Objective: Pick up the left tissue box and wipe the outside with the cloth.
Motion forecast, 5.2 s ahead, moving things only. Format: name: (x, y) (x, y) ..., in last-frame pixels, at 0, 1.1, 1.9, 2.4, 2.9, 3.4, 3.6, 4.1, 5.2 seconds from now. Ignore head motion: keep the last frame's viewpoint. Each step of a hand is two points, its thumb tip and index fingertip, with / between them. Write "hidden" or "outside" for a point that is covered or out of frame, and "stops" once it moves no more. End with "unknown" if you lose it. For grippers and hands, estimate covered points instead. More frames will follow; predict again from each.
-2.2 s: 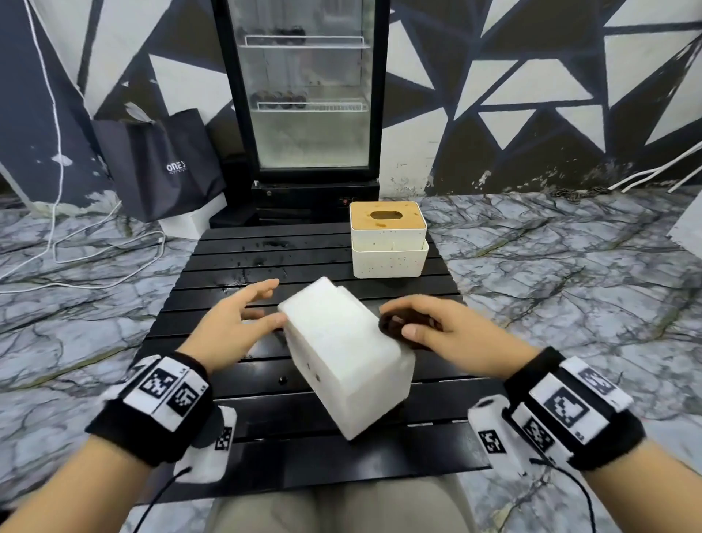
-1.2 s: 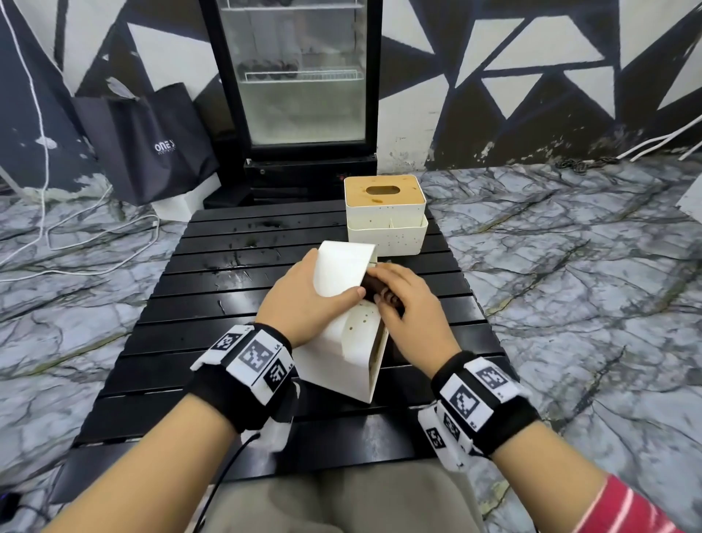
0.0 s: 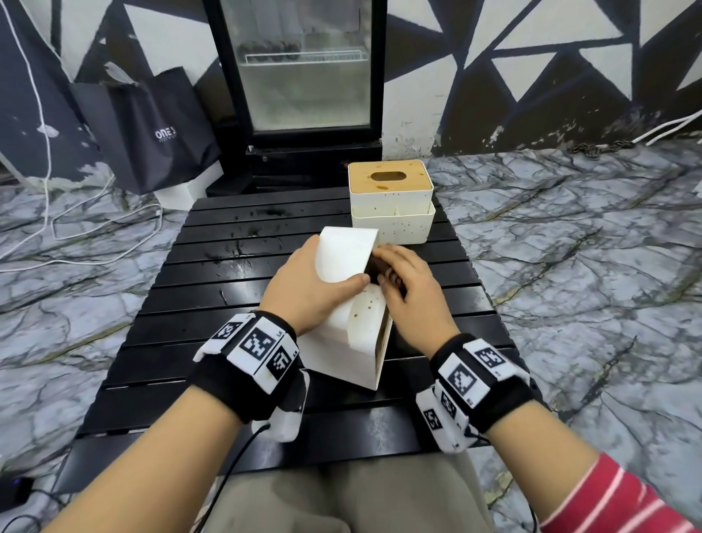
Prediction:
white tissue box with wooden lid: (348, 309) (347, 303) (345, 301) (346, 301) (346, 300) (351, 301) (350, 302) (346, 302) (321, 316)
dark brown cloth: (380, 269) (380, 302) (372, 317) (373, 317) (377, 317) (423, 332) (423, 346) (422, 372) (422, 372)
left hand: (369, 272)/(342, 244) (361, 266)/(328, 252) (359, 263)/(327, 246) (360, 264)/(329, 244) (361, 263)/(328, 244) (361, 264)/(328, 242) (359, 264)/(325, 242) (338, 255)/(317, 225) (287, 288)/(259, 273)
right hand: (382, 278)/(371, 250) (377, 309)/(365, 275) (369, 325)/(357, 293) (372, 327)/(358, 294) (375, 328)/(360, 294) (428, 333)/(413, 309) (424, 350)/(409, 329) (397, 320)/(385, 292) (350, 302)/(369, 255)

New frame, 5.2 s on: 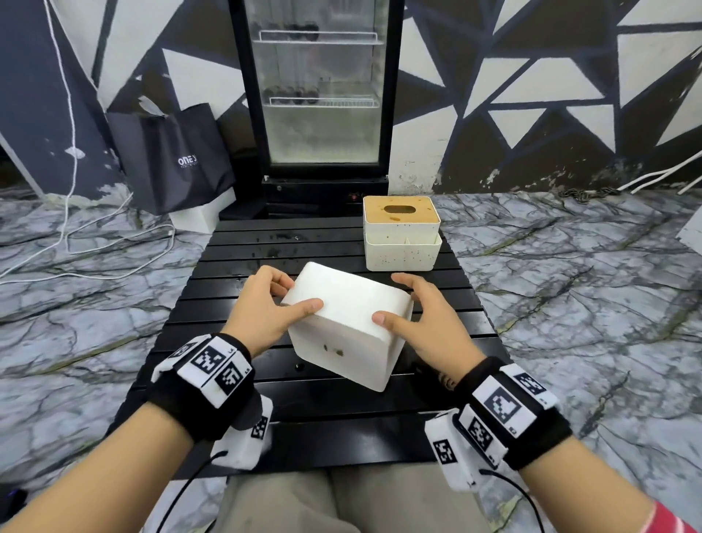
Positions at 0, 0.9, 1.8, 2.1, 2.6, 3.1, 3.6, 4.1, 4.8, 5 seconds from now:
white tissue box with wooden lid: (347, 325) (346, 355) (350, 365) (353, 365) (350, 361) (348, 355) (347, 343) stops
dark brown cloth: (439, 380) (439, 380) (439, 380) (439, 380) (430, 372) (397, 300) (370, 304) (363, 300) (377, 285) (382, 292)
left hand: (318, 300)/(294, 286) (307, 400)/(294, 342) (325, 406)/(313, 331) (341, 344)/(301, 301) (336, 343)/(304, 296) (329, 312)/(308, 294) (323, 300)/(307, 285) (322, 299)/(307, 282) (333, 300)/(295, 276) (345, 334)/(305, 288)
right hand: (375, 314)/(390, 274) (390, 392)/(391, 340) (391, 402)/(395, 355) (430, 371)/(423, 337) (432, 381)/(410, 363) (389, 312)/(374, 286) (375, 329)/(359, 306) (376, 328)/(358, 310) (380, 304)/(363, 286) (383, 307)/(371, 286)

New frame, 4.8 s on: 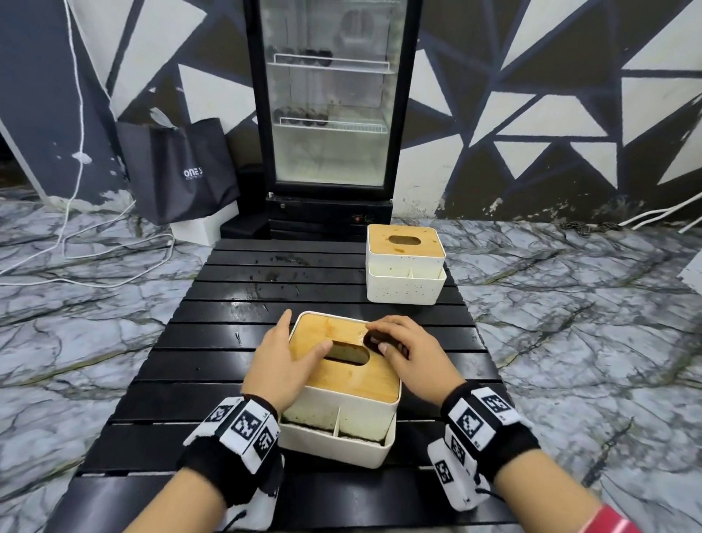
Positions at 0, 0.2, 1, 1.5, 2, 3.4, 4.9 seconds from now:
white tissue box with wooden lid: (341, 386) (342, 382) (344, 384) (341, 379) (342, 380) (334, 368) (336, 369)
dark brown cloth: (381, 342) (386, 348) (376, 381) (370, 365) (365, 381) (387, 375) (370, 357)
left hand: (331, 340)/(292, 309) (341, 380)/(302, 324) (347, 362)/(321, 327) (336, 353)/(314, 312) (335, 353)/(314, 313) (322, 389)/(291, 318) (314, 339)/(290, 303)
right hand: (380, 345)/(364, 326) (384, 349)/(372, 326) (374, 386)/(356, 362) (372, 367)/(353, 349) (369, 391)/(348, 373) (385, 376)/(364, 360) (376, 363)/(353, 343)

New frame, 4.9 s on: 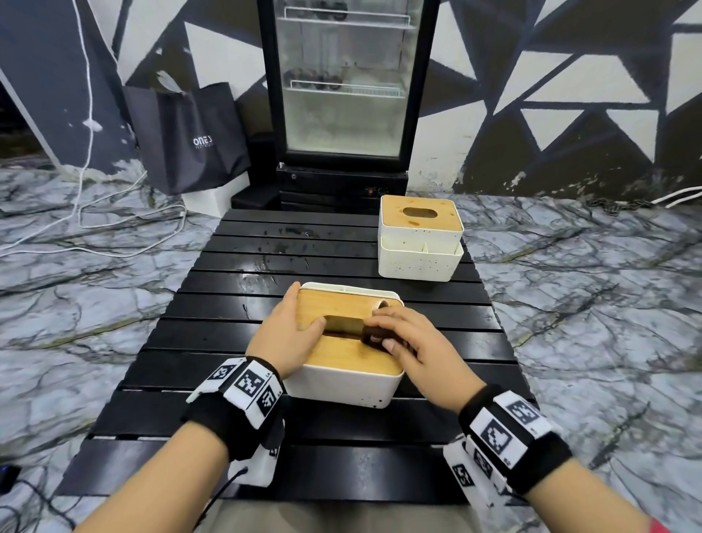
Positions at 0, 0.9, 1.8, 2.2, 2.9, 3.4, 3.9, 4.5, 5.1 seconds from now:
white tissue box with wooden lid: (344, 345) (346, 346) (346, 347) (345, 347) (346, 346) (354, 360) (364, 363) (368, 341) (338, 328)
dark brown cloth: (380, 334) (355, 301) (361, 305) (370, 337) (373, 343) (391, 329) (436, 318) (448, 315) (377, 305)
left hand: (322, 313)/(298, 275) (326, 314)/(297, 275) (321, 311)/(297, 276) (320, 312)/(297, 278) (319, 315)/(294, 283) (346, 353)/(310, 311) (370, 420)/(387, 360) (351, 333)/(365, 293) (325, 307)/(340, 280)
right hand: (386, 340)/(362, 319) (365, 314)/(342, 292) (372, 309)/(344, 294) (381, 356)/(352, 337) (386, 355)/(354, 339) (403, 336)/(370, 319) (437, 323)/(422, 293) (448, 319)/(444, 286) (376, 322)/(385, 278)

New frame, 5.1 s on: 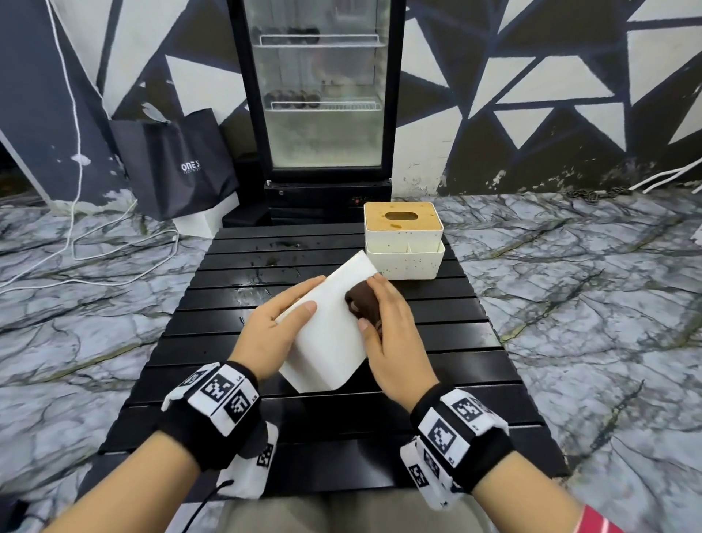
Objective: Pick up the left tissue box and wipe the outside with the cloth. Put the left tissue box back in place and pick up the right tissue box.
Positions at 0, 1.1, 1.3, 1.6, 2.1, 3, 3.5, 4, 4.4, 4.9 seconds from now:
white tissue box with wooden lid: (328, 325) (330, 323) (322, 330) (331, 328) (355, 348) (361, 352) (352, 348) (311, 344) (306, 339) (291, 327)
dark brown cloth: (363, 302) (344, 291) (344, 270) (367, 268) (428, 351) hidden hidden (428, 396) stops
left hand: (314, 307)/(327, 281) (309, 299)/(325, 278) (308, 300)/(326, 277) (314, 305)/(329, 279) (373, 370)/(381, 328) (372, 421)/(364, 322) (330, 412)/(332, 323) (315, 383)/(317, 336) (280, 364)/(277, 332) (255, 370)/(257, 325)
right hand: (364, 317)/(369, 277) (343, 305)/(348, 268) (347, 284)/(349, 248) (367, 281)/(370, 248) (429, 364)/(425, 334) (407, 390)/(405, 346) (354, 386)/(355, 347) (364, 321)/(345, 306) (342, 344)/(329, 326) (328, 357)/(317, 311)

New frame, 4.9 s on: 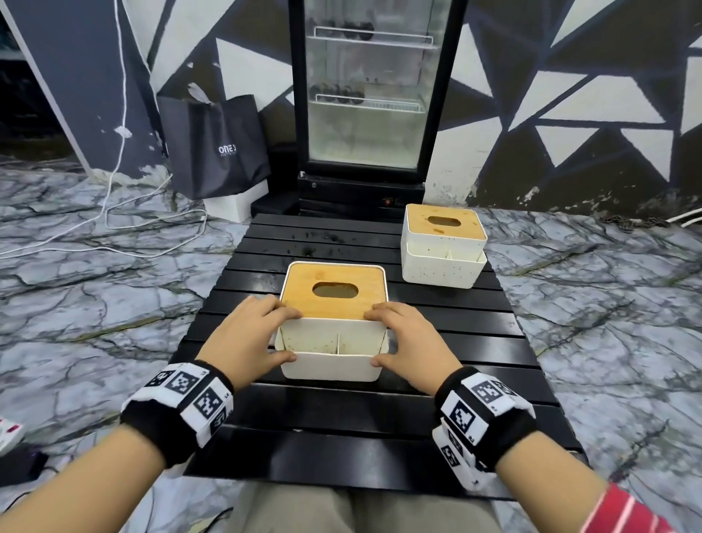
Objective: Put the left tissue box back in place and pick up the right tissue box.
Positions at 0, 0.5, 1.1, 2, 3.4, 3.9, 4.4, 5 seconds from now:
white tissue box with wooden lid: (332, 321) (306, 268) (300, 233) stops
speckled white tissue box with wooden lid: (443, 245) (443, 245) (443, 245) (443, 245) (442, 248) (419, 275) (384, 329) (367, 363)
left hand: (294, 359)/(299, 315) (273, 289)/(277, 256) (270, 247)/(274, 220) (270, 245)/(273, 216) (418, 258)/(420, 230) (392, 293)/(394, 259) (343, 366)/(345, 322) (313, 410)/(321, 359)
right hand: (368, 356)/(361, 309) (332, 291)/(334, 261) (322, 250)/(326, 226) (324, 252)/(323, 224) (469, 267)/(467, 239) (456, 297)/(446, 264) (427, 363)/(413, 322) (412, 412)/(401, 363)

